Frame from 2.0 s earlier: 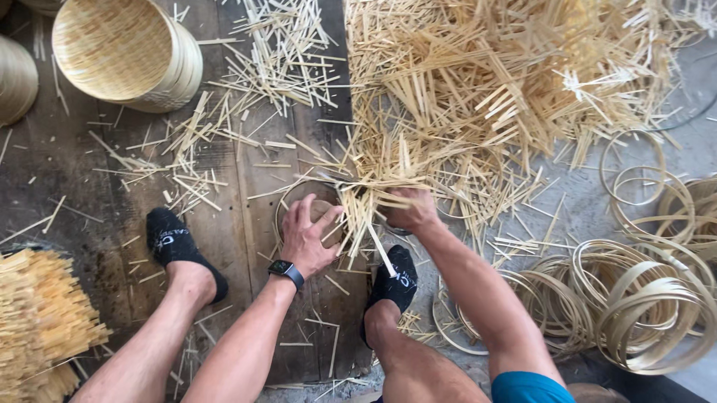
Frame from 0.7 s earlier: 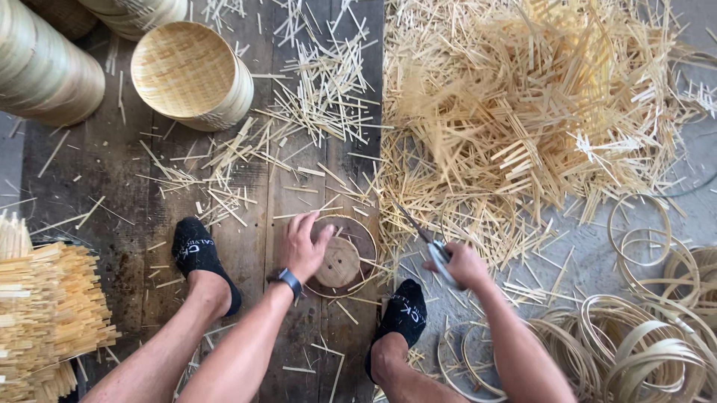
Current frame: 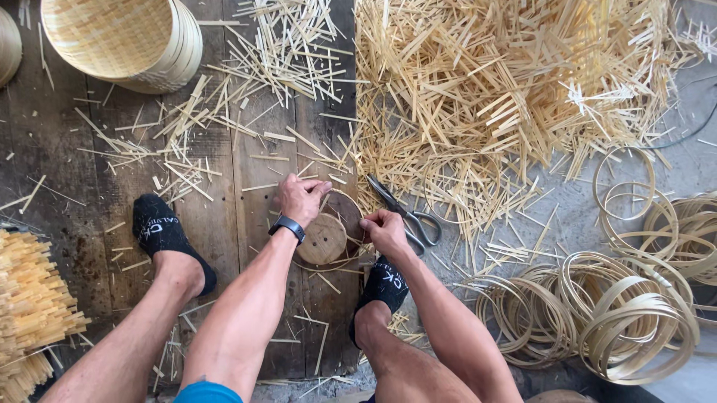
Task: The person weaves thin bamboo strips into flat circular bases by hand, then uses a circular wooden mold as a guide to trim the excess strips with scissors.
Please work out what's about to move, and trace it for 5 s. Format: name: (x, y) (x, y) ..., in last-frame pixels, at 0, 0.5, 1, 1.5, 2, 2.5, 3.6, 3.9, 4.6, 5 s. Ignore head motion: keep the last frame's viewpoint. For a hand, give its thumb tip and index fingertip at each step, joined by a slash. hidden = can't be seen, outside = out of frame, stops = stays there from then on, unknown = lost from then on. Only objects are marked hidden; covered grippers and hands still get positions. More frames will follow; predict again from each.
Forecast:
round wooden mold: (326, 233) (323, 227) (325, 225) (313, 219) (342, 221) (400, 233) (320, 212) (322, 211) (316, 192) (316, 192)
round woven bamboo tray: (326, 229) (323, 225) (325, 226) (312, 218) (333, 213) (281, 212) outside outside (95, 21) (95, 21)
left hand: (332, 186)/(321, 183) (285, 220)/(278, 220) (289, 218)/(284, 217) (298, 241)/(301, 237) (317, 235)/(313, 206) (311, 213)/(294, 194) (132, 54)/(133, 40) (142, 60)/(141, 45) outside outside
right hand: (361, 221)/(363, 224) (373, 234)/(373, 236) (362, 233)/(361, 238) (344, 237)/(342, 244) (338, 236)/(351, 217) (431, 242)/(412, 229) (345, 249)/(342, 254) (344, 249)/(343, 253) (362, 240)/(355, 233) (355, 243)/(350, 240)

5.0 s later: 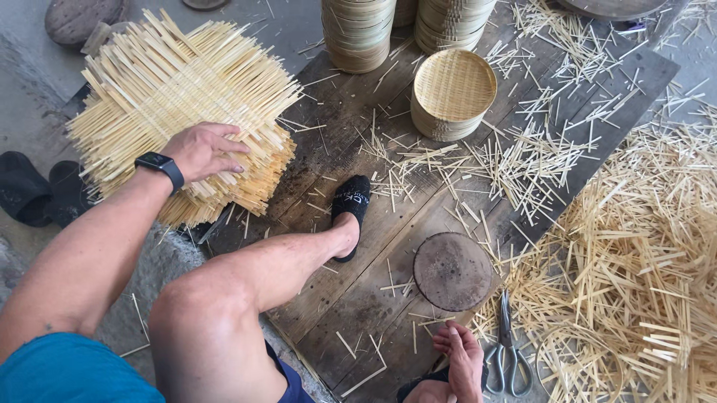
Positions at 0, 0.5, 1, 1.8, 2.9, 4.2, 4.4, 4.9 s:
woven bamboo strip mat: (183, 103) (221, 107) (465, 274) (473, 269) (467, 273) (513, 286) stops
thin bamboo rim hoop: hidden hidden hidden hidden (585, 377) (507, 387) (508, 391) (534, 334)
left hand: (240, 169)/(246, 153) outside/(175, 7) (419, 319)/(432, 320) (434, 284)/(433, 248) (429, 312)/(453, 290) (521, 276)/(497, 319) (511, 270)/(496, 318) (519, 256)/(518, 275)
right hand: (455, 329)/(448, 322) (462, 328)/(454, 321) (515, 341)/(500, 329) (458, 314)/(491, 302) outside (519, 328)/(525, 329) (520, 323)/(526, 326) (625, 344)/(587, 337)

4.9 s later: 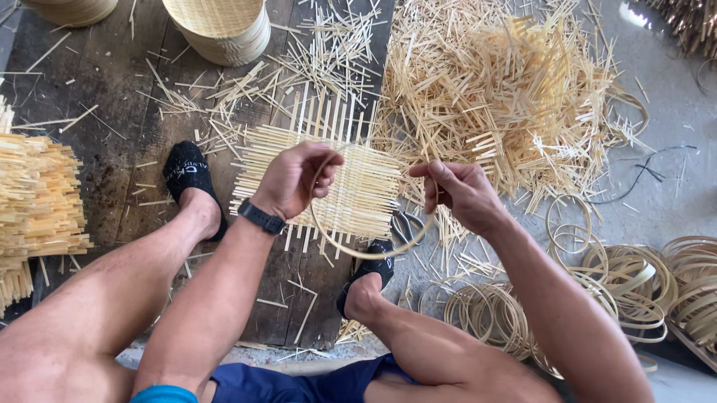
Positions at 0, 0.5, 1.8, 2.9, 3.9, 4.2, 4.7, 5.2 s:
woven bamboo strip mat: (325, 182) (325, 182) (325, 182) (325, 182) (330, 121) (325, 118) (329, 129) (324, 148)
thin bamboo rim hoop: (373, 201) (361, 204) (320, 186) (320, 189) (331, 181) (324, 180) (324, 182) (321, 186)
left hand: (324, 143)/(335, 159) (329, 148)/(321, 167) (282, 179)/(277, 174) (280, 183)/(275, 179) (325, 147)/(321, 143) (324, 144)/(320, 147) (320, 139)/(316, 147) (314, 133)/(313, 149)
right hand: (434, 164)/(413, 176) (402, 161)/(415, 189) (357, 187)/(363, 184) (359, 186)/(365, 182) (307, 217)/(303, 188) (334, 140)/(332, 134) (338, 140)/(338, 142) (340, 144)/(340, 150)

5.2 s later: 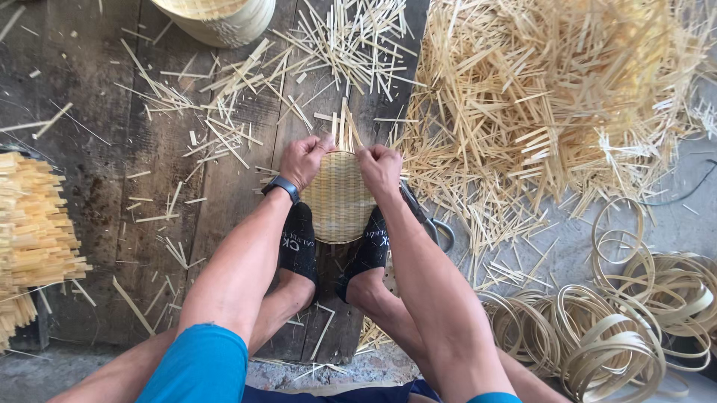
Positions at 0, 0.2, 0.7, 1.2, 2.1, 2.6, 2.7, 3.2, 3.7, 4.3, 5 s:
metal scissors: (426, 222) (426, 222) (426, 222) (409, 220) (408, 226) (404, 214) (404, 213) (412, 217) (407, 217) (406, 210) (408, 209)
round wooden mold: hidden hidden (341, 197) (344, 217) (352, 204) (350, 205) (350, 206) (346, 208) (348, 205) (352, 206) (352, 209)
woven bamboo strip mat: (339, 196) (337, 197) (344, 201) (342, 217) (351, 203) (347, 205) (347, 206) (342, 207) (344, 204) (349, 202) (352, 205)
thin bamboo rim hoop: (339, 197) (337, 197) (339, 208) (342, 220) (352, 206) (349, 207) (350, 207) (346, 209) (347, 207) (351, 209) (352, 210)
left hand: (331, 138)/(330, 154) (340, 174)/(333, 149) (343, 246)/(361, 237) (339, 255)/(365, 202) (371, 229)/(355, 176) (360, 238)/(364, 185) (362, 237)/(365, 184) (373, 223)/(343, 176) (373, 229)/(361, 177) (355, 246)/(376, 195) (355, 244)/(373, 192)
right hand: (361, 149)/(361, 154) (423, 155)/(422, 153) (463, 244)/(463, 238) (412, 253)/(428, 237) (416, 237)/(424, 236) (413, 224)/(427, 216) (404, 229)/(427, 220) (409, 229)/(434, 222) (409, 226)/(430, 220) (406, 222)/(422, 203) (424, 221)/(435, 204)

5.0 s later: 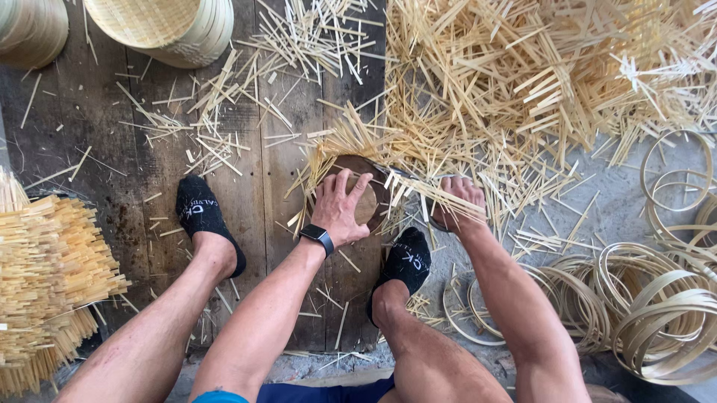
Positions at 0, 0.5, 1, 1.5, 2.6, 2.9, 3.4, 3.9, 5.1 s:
metal scissors: (419, 185) (420, 183) (430, 182) (436, 182) (464, 163) (519, 230) (497, 142) (445, 176) (445, 176)
round wooden mold: (352, 194) (358, 194) (352, 201) (338, 194) (328, 189) (302, 192) (295, 219) (308, 214) (268, 225)
woven bamboo strip mat: (350, 190) (348, 193) (348, 200) (341, 196) (338, 192) (333, 195) (334, 207) (345, 214) (345, 207)
thin bamboo rim hoop: (352, 195) (349, 197) (348, 202) (341, 196) (338, 192) (333, 195) (334, 207) (345, 214) (345, 207)
left hand: (362, 228)/(368, 173) (375, 220)/(364, 169) (358, 234)/(379, 192) (370, 214)/(343, 171) (354, 216)/(341, 175) (361, 206)/(316, 176) (345, 209)/(310, 194) (357, 175)/(349, 171) (307, 204)/(311, 201)
right hand: (439, 194)/(449, 175) (421, 198)/(449, 180) (432, 214)/(443, 174) (436, 208)/(444, 182) (467, 178)/(480, 180) (500, 241)/(525, 247) (498, 150)/(514, 162) (391, 208)/(397, 199) (379, 216)/(378, 215)

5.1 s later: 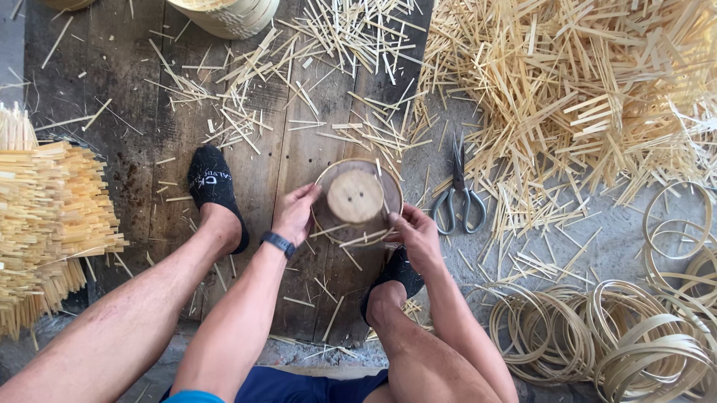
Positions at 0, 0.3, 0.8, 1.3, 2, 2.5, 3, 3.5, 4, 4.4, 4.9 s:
metal scissors: (458, 190) (458, 190) (458, 190) (458, 190) (458, 190) (458, 190) (461, 188) (452, 207) (431, 206) (437, 206) (476, 190)
round wooden mold: (357, 199) (357, 193) (438, 198) (489, 189) (415, 173) (448, 178) (427, 163) stops
woven bamboo strip mat: (357, 201) (360, 195) (378, 191) (394, 186) (313, 173) (348, 185) (354, 187) (354, 208) (356, 204) (354, 204) (370, 162)
thin bamboo rim hoop: (357, 201) (360, 195) (378, 191) (394, 186) (313, 173) (348, 185) (354, 187) (354, 208) (356, 204) (354, 204) (370, 162)
left hand: (320, 192)/(323, 189) (340, 219)/(343, 217) (355, 217)/(349, 192) (391, 202)/(389, 176) (271, 126)/(280, 145) (314, 138)/(320, 153) (344, 138)/(339, 134) (330, 167)/(330, 158) (341, 157)/(342, 152) (337, 158)/(339, 150) (348, 180)/(339, 151)
right hand: (392, 216)/(389, 215) (391, 216)/(384, 224) (388, 207)/(392, 195) (383, 214)/(393, 198) (390, 196)/(374, 192) (387, 218)/(382, 228) (457, 215)/(482, 204) (448, 237)/(456, 225) (434, 224)/(456, 213) (441, 219)/(458, 219) (452, 219)/(468, 208)

